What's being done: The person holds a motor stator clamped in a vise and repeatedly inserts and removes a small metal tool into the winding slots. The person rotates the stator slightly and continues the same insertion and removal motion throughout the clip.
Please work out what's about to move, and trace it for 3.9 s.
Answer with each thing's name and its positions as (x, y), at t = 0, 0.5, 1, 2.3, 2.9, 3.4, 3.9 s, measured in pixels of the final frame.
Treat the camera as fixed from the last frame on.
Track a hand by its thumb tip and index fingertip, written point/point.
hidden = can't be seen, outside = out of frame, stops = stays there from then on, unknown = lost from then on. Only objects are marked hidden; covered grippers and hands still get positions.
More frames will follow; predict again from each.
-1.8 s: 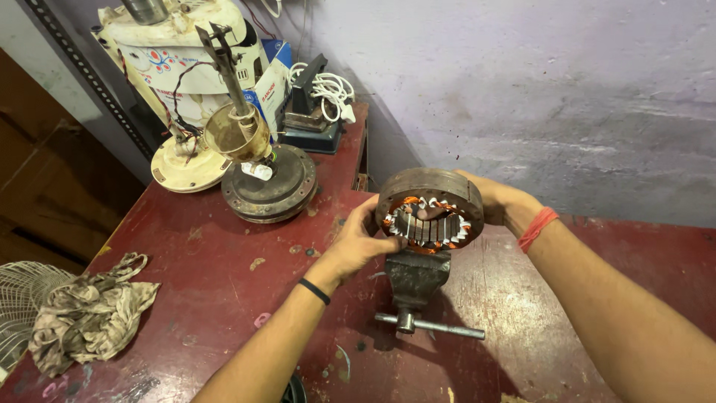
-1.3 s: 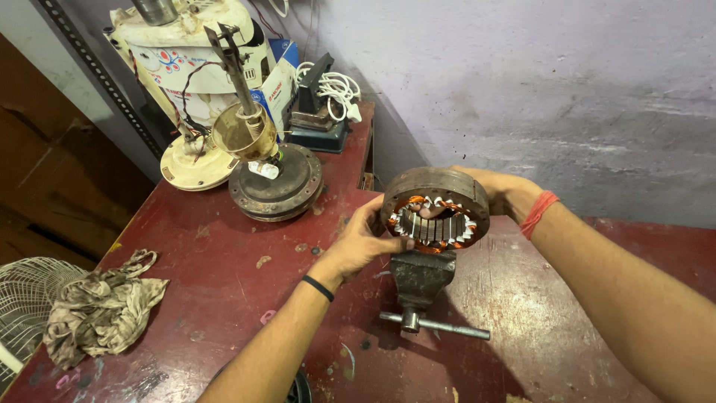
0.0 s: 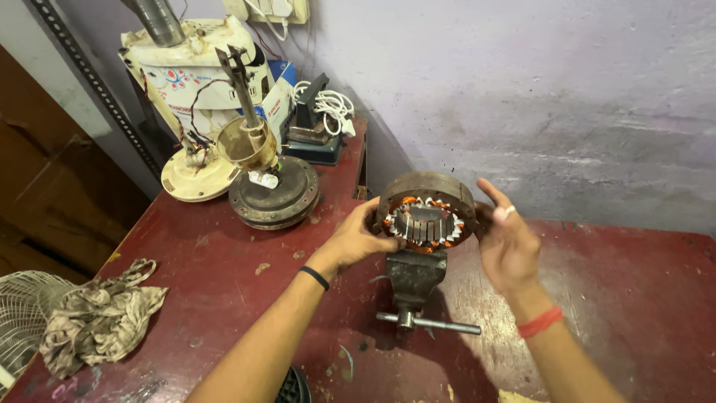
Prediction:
left hand: (400, 247)/(406, 205) (400, 250)/(405, 212) (385, 243)/(368, 214) (397, 268)/(409, 253) (391, 275)/(406, 251) (389, 277)/(397, 256) (385, 272)/(391, 252)
right hand: (487, 215)/(477, 184) (412, 244)/(452, 214) (448, 260)/(483, 221) (421, 261)/(425, 236) (410, 245)/(411, 229) (408, 247)/(414, 216) (411, 249)/(414, 218)

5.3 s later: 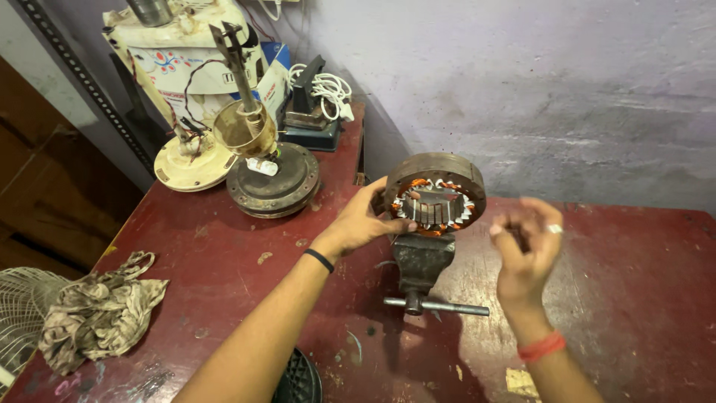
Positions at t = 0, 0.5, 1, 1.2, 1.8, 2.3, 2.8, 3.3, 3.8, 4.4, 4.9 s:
left hand: (413, 230)/(413, 185) (418, 230)/(420, 192) (420, 231)/(420, 194) (418, 232)/(419, 191) (419, 232)/(419, 184) (412, 240)/(418, 221) (418, 243)/(417, 239) (423, 247)/(426, 234) (419, 251)/(426, 228) (407, 225)/(391, 188) (416, 233)/(412, 183)
right hand: (494, 227)/(520, 198) (436, 232)/(469, 160) (432, 233)/(441, 204) (428, 232)/(443, 203) (430, 231)/(448, 196) (437, 235)/(447, 193) (443, 232)/(448, 190) (440, 233)/(442, 200) (432, 230)/(435, 200) (428, 232)/(431, 204) (428, 229)/(431, 194)

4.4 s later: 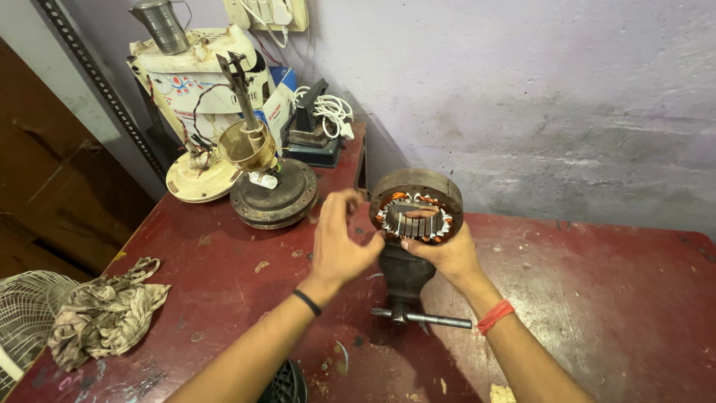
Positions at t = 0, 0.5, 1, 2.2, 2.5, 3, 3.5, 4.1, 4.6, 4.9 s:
left hand: (382, 236)/(368, 201) (393, 245)/(393, 197) (391, 238)/(390, 198) (380, 233)/(389, 209) (383, 243)/(385, 205) (384, 250)/(390, 244) (390, 248)/(389, 246) (388, 254)/(393, 244) (387, 253)/(398, 241) (386, 252)/(390, 245)
right hand: (404, 244)/(408, 217) (403, 240)/(408, 208) (430, 254)/(440, 235) (392, 253)/(406, 257) (393, 254)/(404, 247) (486, 261)/(487, 257) (434, 275)/(436, 270) (419, 261)/(422, 253) (470, 232)/(477, 224) (453, 246)/(458, 240)

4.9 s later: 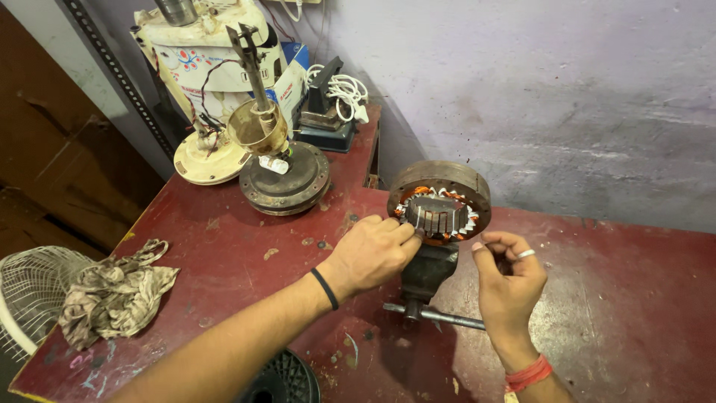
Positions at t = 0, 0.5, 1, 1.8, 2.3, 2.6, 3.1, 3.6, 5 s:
left hand: (407, 250)/(411, 243) (405, 250)/(416, 239) (407, 253)/(418, 235) (409, 285)/(414, 229) (410, 275)/(414, 234) (418, 227)/(375, 189) (423, 228)/(393, 185) (423, 232)/(394, 186) (408, 241)/(409, 190)
right hand: (479, 246)/(484, 239) (442, 261)/(446, 245) (510, 202)/(507, 197) (432, 205)/(431, 203) (432, 189)/(425, 194) (426, 202)/(408, 194) (425, 199)/(404, 189) (426, 177)/(406, 182) (495, 196)/(494, 194)

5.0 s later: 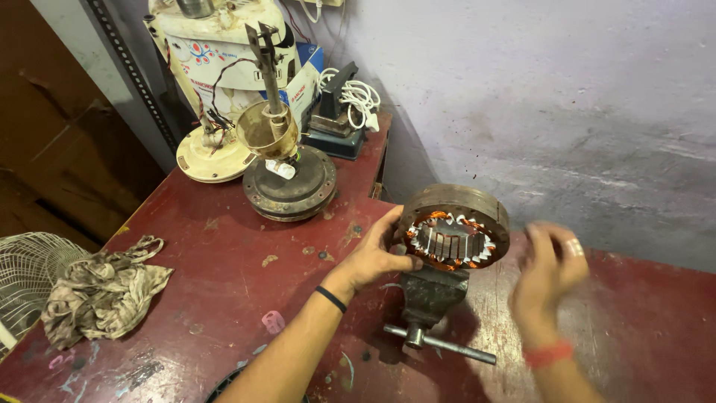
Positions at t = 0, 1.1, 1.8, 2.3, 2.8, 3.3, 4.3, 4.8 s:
left hand: (419, 268)/(423, 212) (423, 257)/(421, 215) (419, 249)/(408, 196) (427, 277)/(431, 270) (429, 277)/(429, 274) (441, 276)/(436, 273) (440, 277)/(436, 269) (432, 255)/(403, 246)
right hand: (515, 228)/(514, 226) (437, 272)/(442, 267) (539, 247)/(531, 240) (463, 212)/(453, 211) (451, 227)/(436, 211) (453, 219)/(442, 210) (454, 210)/(444, 211) (451, 206)/(439, 208)

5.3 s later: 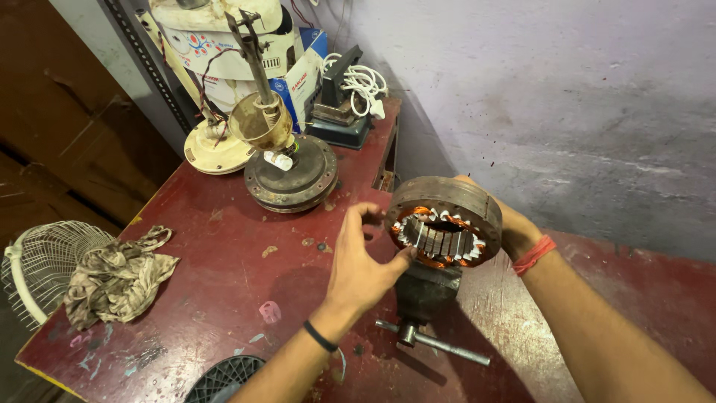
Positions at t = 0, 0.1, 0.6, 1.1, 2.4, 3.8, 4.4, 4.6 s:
left hand: (412, 250)/(380, 210) (416, 250)/(388, 201) (417, 249)/(406, 205) (416, 251)/(405, 205) (377, 252)/(411, 202) (412, 271)/(420, 202) stops
right hand: (452, 204)/(432, 189) (451, 208)/(422, 193) (439, 207)/(425, 194) (441, 194)/(420, 186) (398, 278)/(421, 232) (468, 288)/(486, 270) (419, 266)/(443, 225) (423, 262)/(440, 228)

